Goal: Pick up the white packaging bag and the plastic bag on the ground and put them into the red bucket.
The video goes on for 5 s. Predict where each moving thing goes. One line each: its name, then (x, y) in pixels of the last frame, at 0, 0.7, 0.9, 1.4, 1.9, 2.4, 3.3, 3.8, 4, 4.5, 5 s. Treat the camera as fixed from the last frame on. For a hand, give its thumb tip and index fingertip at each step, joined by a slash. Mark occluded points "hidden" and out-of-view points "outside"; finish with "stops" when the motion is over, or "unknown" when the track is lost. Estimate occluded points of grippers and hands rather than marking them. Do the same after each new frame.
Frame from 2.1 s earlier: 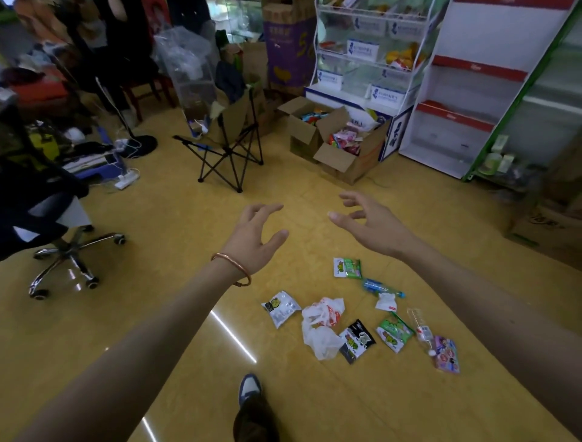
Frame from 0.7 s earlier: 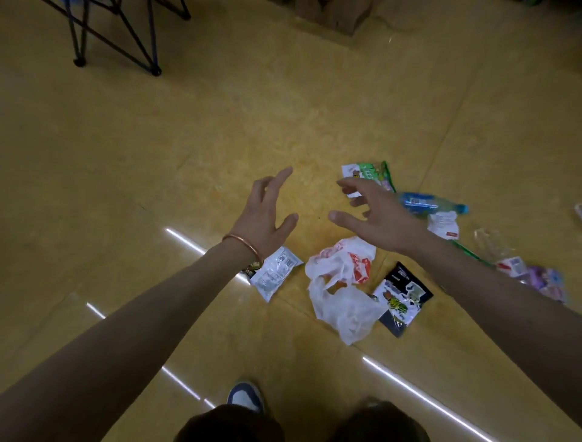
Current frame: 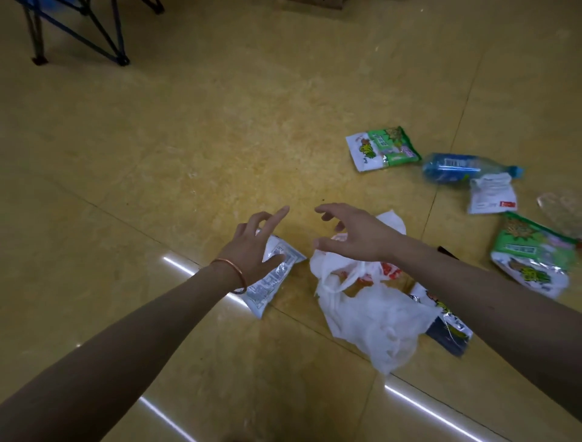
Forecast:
white snack packet: (272, 276) (262, 263) (262, 269) (262, 280) (248, 297) (211, 254) hidden hidden hidden hidden hidden
plain white plastic bag: (379, 324) (361, 326) (348, 321) (360, 339) (352, 342) (371, 292) hidden hidden hidden hidden hidden
left hand: (285, 253)/(285, 205) (274, 296)/(271, 252) (270, 299)/(256, 237) (276, 309)/(250, 253) (261, 323)/(235, 258) (227, 296)/(195, 207) unknown
right hand: (312, 241)/(312, 205) (368, 355)/(321, 290) (373, 340)/(334, 301) (366, 329)/(345, 319) (346, 329)/(325, 317) (359, 267)/(347, 242) unknown

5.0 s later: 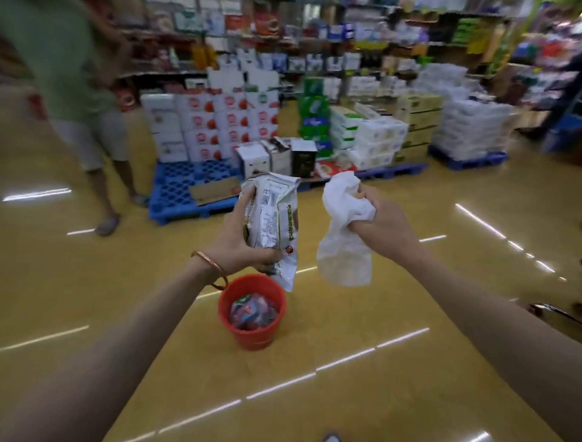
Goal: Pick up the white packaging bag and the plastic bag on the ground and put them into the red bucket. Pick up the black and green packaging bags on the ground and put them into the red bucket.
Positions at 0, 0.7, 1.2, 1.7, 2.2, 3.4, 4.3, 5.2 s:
white snack packet: (273, 224) (202, 168) (213, 163) (227, 166) (240, 190) (251, 297) (253, 297) (243, 272)
plain white plastic bag: (345, 231) (245, 158) (242, 160) (243, 169) (263, 199) (256, 316) (254, 318) (250, 295)
left hand: (285, 259)/(258, 183) (214, 185)/(186, 148) (222, 180)/(206, 151) (229, 184)/(233, 160) (241, 204)/(246, 188) (247, 303)/(249, 291) (248, 303)/(252, 293) (274, 200)/(281, 201)
right hand: (347, 216)/(344, 200) (252, 163)/(255, 157) (250, 166)/(253, 162) (259, 180)/(259, 173) (271, 205)/(276, 202) (258, 322)/(263, 311) (262, 310)/(263, 308) (289, 213)/(299, 215)

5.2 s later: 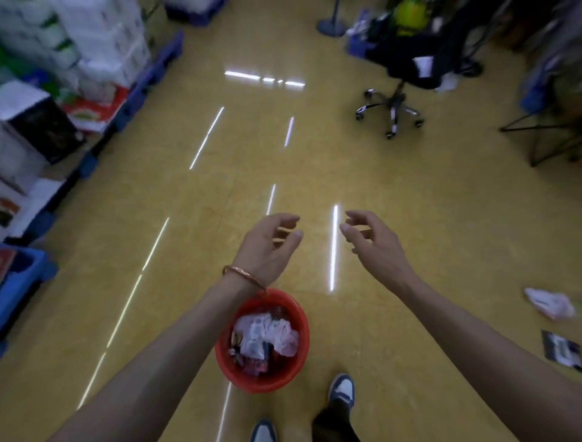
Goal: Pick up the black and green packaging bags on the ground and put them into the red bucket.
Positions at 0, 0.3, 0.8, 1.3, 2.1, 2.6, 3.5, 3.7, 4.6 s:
left hand: (301, 230)/(301, 219) (508, 213)/(505, 195) unknown
right hand: (342, 223)/(344, 211) (581, 232)/(572, 208) unknown

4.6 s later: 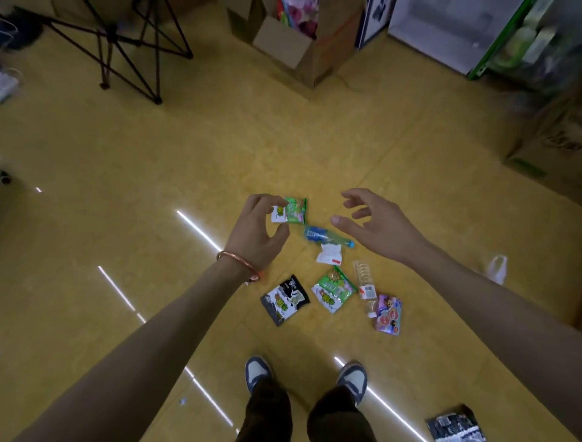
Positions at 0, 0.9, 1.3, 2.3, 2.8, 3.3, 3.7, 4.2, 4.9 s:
black snack packet: (285, 300) (285, 300) (285, 300) (290, 297) (290, 297) (288, 296) (286, 286) (238, 229) hidden
green and white snack packet: (334, 289) (334, 289) (334, 289) (328, 292) (327, 292) (329, 295) (333, 285) (336, 228) hidden
left hand: (285, 225)/(287, 205) (299, 273)/(301, 252) (298, 290)/(299, 263) (290, 304)/(296, 279) (290, 304)/(295, 279) (288, 304)/(291, 278) (286, 298)/(287, 266) (245, 248)/(234, 182) unknown
right hand: (331, 214)/(341, 190) (311, 257)/(315, 244) (317, 272)/(321, 258) (321, 307)/(326, 272) (319, 307)/(325, 276) (321, 311)/(325, 282) (325, 300)/(328, 266) (312, 254)/(325, 185) unknown

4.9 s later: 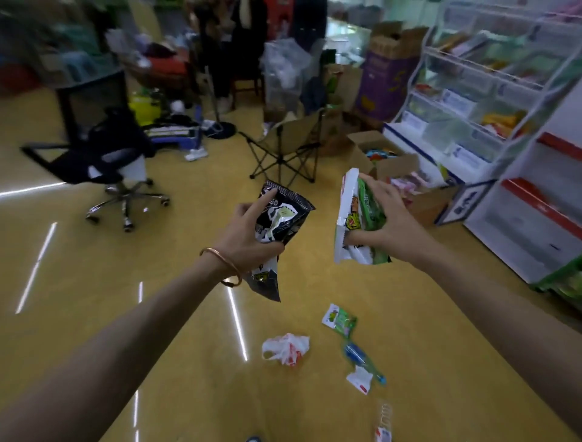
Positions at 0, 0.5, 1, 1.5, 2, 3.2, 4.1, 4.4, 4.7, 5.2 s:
black snack packet: (275, 233) (16, 422) hidden hidden hidden hidden hidden hidden outside outside
green and white snack packet: (361, 219) (143, 331) hidden hidden hidden hidden hidden hidden outside outside
left hand: (279, 243)/(275, 186) (55, 399)/outside unknown
right hand: (343, 238)/(356, 173) (168, 319)/(143, 232) unknown

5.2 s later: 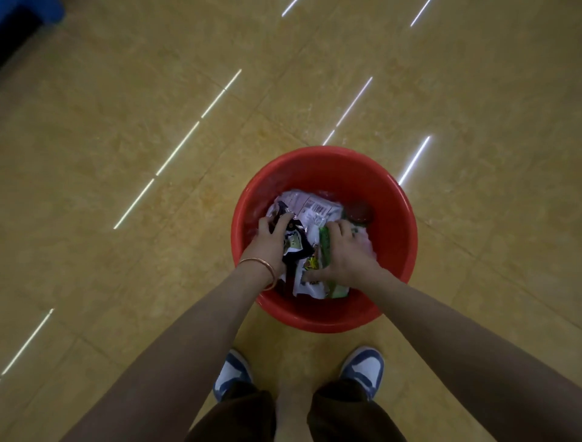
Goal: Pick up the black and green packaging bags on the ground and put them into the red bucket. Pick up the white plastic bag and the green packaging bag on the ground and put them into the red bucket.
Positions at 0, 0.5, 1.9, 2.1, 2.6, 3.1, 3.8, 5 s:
right hand: (302, 275)/(326, 225) (314, 271)/(317, 233) unknown

